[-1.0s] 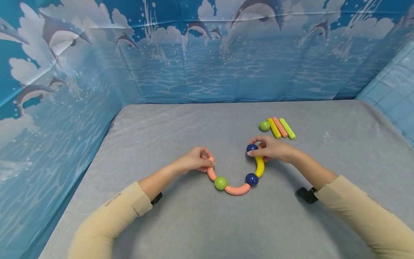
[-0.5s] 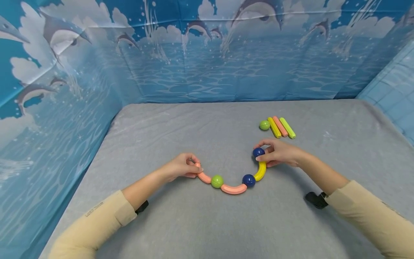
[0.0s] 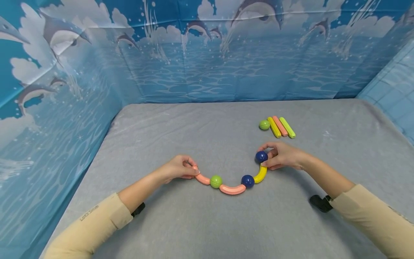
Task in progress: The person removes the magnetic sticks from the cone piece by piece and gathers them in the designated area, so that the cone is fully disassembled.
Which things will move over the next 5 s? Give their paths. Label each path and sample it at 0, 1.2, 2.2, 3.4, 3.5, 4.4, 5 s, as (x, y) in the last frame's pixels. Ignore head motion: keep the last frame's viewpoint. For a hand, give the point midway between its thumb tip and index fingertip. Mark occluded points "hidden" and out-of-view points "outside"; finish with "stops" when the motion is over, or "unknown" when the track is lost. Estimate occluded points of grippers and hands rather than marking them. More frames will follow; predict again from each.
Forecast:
dark blue magnetic ball: (261, 157) (261, 157) (260, 157) (263, 149) (264, 146) (270, 134) (269, 135)
left hand: (204, 171) (236, 163) (265, 176) stops
right hand: (267, 159) (269, 155) (265, 160) (267, 152) (267, 149) (274, 135) (275, 134)

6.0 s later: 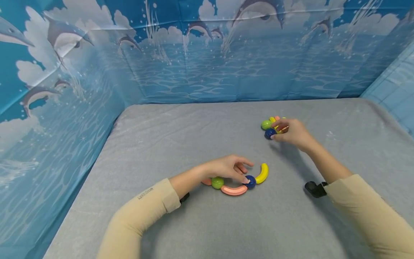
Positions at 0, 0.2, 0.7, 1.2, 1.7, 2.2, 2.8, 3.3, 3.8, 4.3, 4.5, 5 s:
curved yellow magnetic stick: (263, 173) (263, 173) (263, 174) (263, 175) (263, 178) (265, 179) (262, 159) (252, 135) (249, 129) stops
left hand: (258, 174) (256, 177) (254, 181) (257, 184) stops
right hand: (277, 134) (269, 147) (262, 178) (262, 182) (263, 184) (266, 180) (261, 154) (255, 128) stops

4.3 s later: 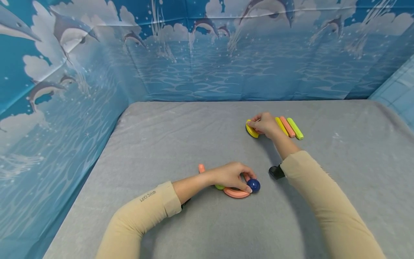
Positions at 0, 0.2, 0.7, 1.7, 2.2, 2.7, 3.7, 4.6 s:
left hand: (260, 186) (260, 186) (259, 186) (241, 188) (240, 194) stops
right hand: (256, 124) (256, 126) (259, 125) (255, 172) (251, 188) stops

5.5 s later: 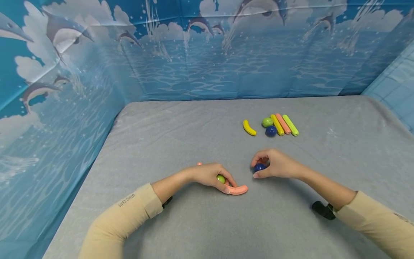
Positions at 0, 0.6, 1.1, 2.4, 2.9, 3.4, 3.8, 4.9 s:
dark blue magnetic ball: (259, 169) (277, 146) (277, 142) stops
left hand: (239, 191) (238, 192) (239, 191) (238, 190) (229, 180) stops
right hand: (259, 172) (276, 146) (279, 142) (280, 138) (264, 149) (240, 176) (235, 185) (235, 190)

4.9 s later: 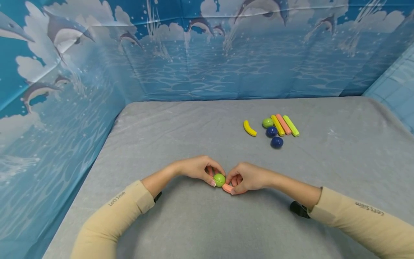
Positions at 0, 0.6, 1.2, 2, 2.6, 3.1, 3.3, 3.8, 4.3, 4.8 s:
curved pink magnetic stick: (233, 191) (234, 186) (238, 175) (246, 140) (245, 136) stops
left hand: (227, 181) (228, 182) (228, 182) (228, 182) (228, 182) (228, 181) (228, 181) (228, 180) (224, 175) (215, 178)
right hand: (235, 191) (237, 188) (243, 175) (251, 140) (250, 133) (251, 133) (252, 133) (251, 134) (237, 153) (221, 180)

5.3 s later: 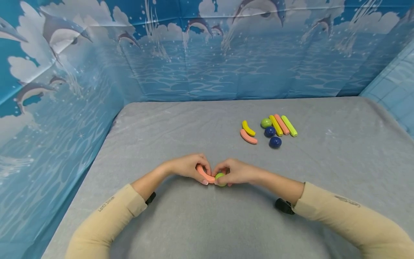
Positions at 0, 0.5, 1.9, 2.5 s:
curved pink magnetic stick: (204, 174) (209, 169) (212, 148) (217, 145)
green magnetic ball: (221, 179) (226, 171) (237, 161) (255, 155)
left hand: (215, 181) (220, 174) (219, 145) (225, 141)
right hand: (221, 181) (226, 173) (236, 160) (257, 156)

